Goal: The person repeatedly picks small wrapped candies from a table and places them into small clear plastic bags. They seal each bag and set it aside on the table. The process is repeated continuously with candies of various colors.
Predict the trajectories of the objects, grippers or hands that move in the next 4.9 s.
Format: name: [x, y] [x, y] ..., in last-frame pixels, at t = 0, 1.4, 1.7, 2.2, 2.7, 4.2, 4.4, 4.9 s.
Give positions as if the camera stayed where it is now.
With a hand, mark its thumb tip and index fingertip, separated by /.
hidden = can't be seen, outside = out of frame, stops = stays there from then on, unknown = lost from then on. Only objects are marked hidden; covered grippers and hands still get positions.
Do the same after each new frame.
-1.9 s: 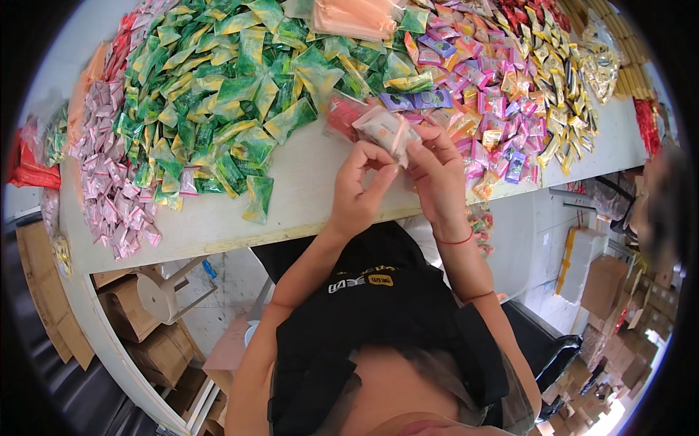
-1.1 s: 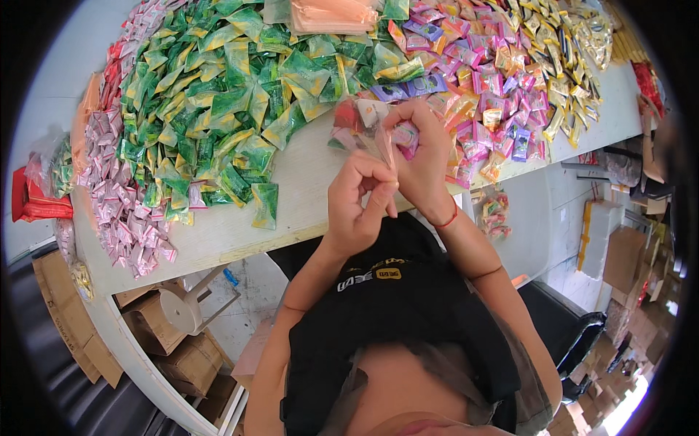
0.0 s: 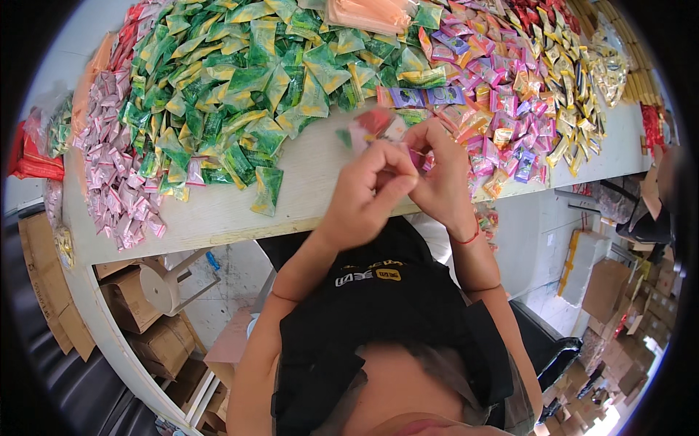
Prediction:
sheer drawstring candy bag: [371, 130] [374, 131] [378, 138] [373, 143] [352, 152] [389, 186] [458, 246] hidden
magenta wrapped candy: [423, 160] [379, 145] hidden hidden hidden hidden hidden hidden
left hand: [406, 181]/[403, 171] [376, 172]/[383, 169] [319, 135]/[338, 137] [301, 136]/[323, 136] [278, 136]/[297, 141] [318, 146]/[325, 166] [397, 193]/[405, 199] outside
right hand: [396, 154]/[409, 147] [394, 138]/[409, 134] [416, 149]/[424, 131] [398, 153]/[398, 138] [392, 153]/[386, 128] [483, 164]/[473, 172] [533, 262]/[530, 257] [525, 223]/[529, 210]

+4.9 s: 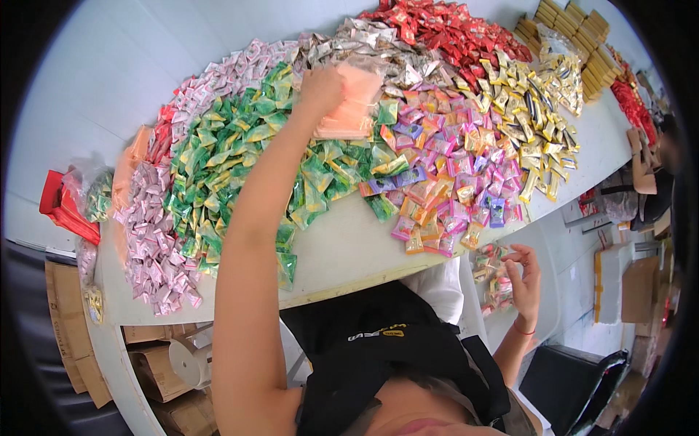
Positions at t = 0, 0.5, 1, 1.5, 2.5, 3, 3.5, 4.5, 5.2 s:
sheer drawstring candy bag: [358, 87] [361, 82] [292, 235] [202, 346] [214, 293] [210, 294] [214, 292] [344, 233] [360, 246]
green and yellow wrapped candy: hidden hidden hidden hidden hidden hidden hidden [342, 231] [362, 246]
bright red wrapped candy: hidden hidden hidden hidden hidden hidden [252, 91] [382, 237] [405, 245]
pale pink wrapped candy: hidden hidden hidden hidden hidden hidden hidden [389, 270] [408, 279]
left hand: [343, 83]/[343, 77] [348, 75]/[347, 76] [278, 269]/[274, 270] [206, 358]/[209, 363] [225, 297]/[225, 301] [220, 297]/[222, 302] [209, 298]/[208, 298] [353, 255]/[352, 249] [351, 249]/[348, 248]
right hand: [511, 262]/[513, 250] [464, 237]/[463, 231] [305, 258]/[302, 245] [207, 297]/[192, 298] [171, 126]/[175, 118] [212, 87]/[221, 76] [244, 110]/[253, 101] [367, 249]/[357, 223] [390, 254]/[390, 224]

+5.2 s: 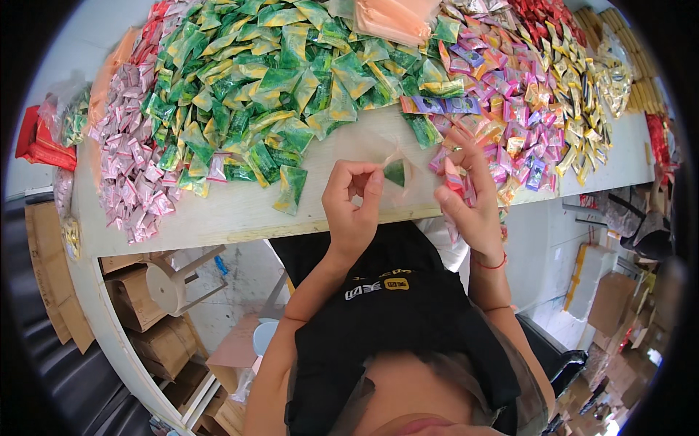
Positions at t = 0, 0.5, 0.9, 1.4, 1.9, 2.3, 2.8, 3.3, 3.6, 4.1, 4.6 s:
sheer drawstring candy bag: [391, 172] [377, 171] [370, 168] [373, 167] [382, 156] [371, 158] [346, 174] [397, 178] [447, 185] [436, 168] [369, 163]
green and yellow wrapped candy: [393, 172] [363, 172] [351, 173] [346, 163] [363, 162] [376, 161] hidden hidden hidden hidden [374, 178]
bright red wrapped candy: [454, 183] [398, 168] [407, 165] [372, 161] [364, 153] [342, 141] [356, 151] [371, 161] [415, 165] [405, 162] [352, 142]
pale pink wrapped candy: [451, 226] [429, 211] [420, 208] [417, 209] [406, 163] [400, 167] [393, 173] [386, 178] [429, 195] hidden hidden
pale pink wrapped candy: hidden hidden [435, 181] [434, 182] [430, 196] [438, 192] [362, 184] [405, 173] [444, 174] hidden hidden
left hand: [379, 174]/[375, 172] [406, 190]/[406, 186] [388, 183]/[387, 176] [390, 183]/[389, 178] [379, 169]/[377, 162] [354, 165]/[351, 159] [330, 168]/[328, 162] [414, 205]/[414, 202] [392, 185]/[392, 179] [464, 199]/[460, 184] [361, 172]/[341, 160]
right hand: [433, 191]/[439, 154] [416, 177]/[408, 156] [410, 185]/[400, 161] [409, 177]/[409, 168] [402, 175]/[418, 153] [448, 168]/[426, 139] [367, 197]/[375, 175] [418, 180]/[434, 172] [499, 187]/[508, 164] [506, 155]/[510, 142] outside

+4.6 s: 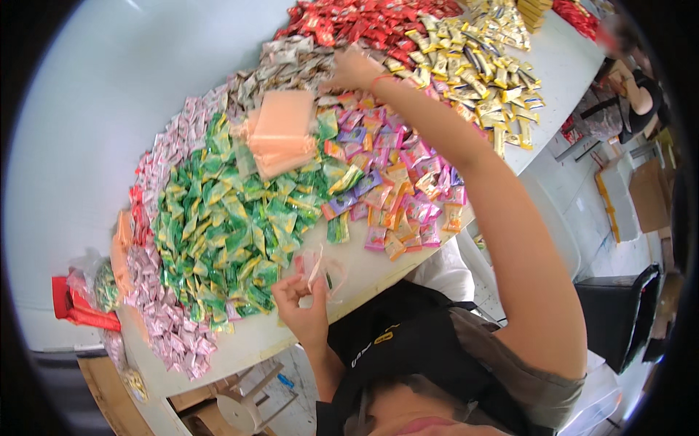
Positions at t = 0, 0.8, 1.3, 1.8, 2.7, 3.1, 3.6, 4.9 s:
sheer drawstring candy bag: [320, 272] [311, 287] [307, 284] [312, 277] [314, 270] [328, 263] [329, 258] [319, 263]
green and yellow wrapped candy: [329, 281] [328, 296] [321, 292] [328, 283] hidden hidden hidden hidden
bright red wrapped candy: [300, 265] [294, 271] [293, 269] [295, 270] [296, 270] [314, 253] [312, 243] [305, 255]
dark red wrapped candy: hidden hidden hidden [327, 92] [346, 272] [344, 270] [336, 267] [318, 263]
yellow and black wrapped candy: hidden [433, 49] [381, 33] [346, 47] [379, 269] [367, 286] [365, 253] [342, 277]
silver and brown wrapped candy: hidden hidden hidden hidden [390, 273] [379, 289] [390, 298] [378, 307]
left hand: [318, 282]/[299, 281] [316, 299]/[309, 300] [303, 293]/[304, 295] [314, 284]/[311, 283] [330, 277]/[326, 276] [350, 281]/[348, 282] [369, 281]/[365, 281] [317, 276]/[314, 278]
right hand: [318, 89]/[341, 65] [430, 54]/[432, 46] [382, 41]/[390, 36] [341, 67]/[352, 54] [359, 276]/[363, 268] [362, 287]/[356, 272] [365, 266]/[357, 271] [346, 286]/[341, 273]

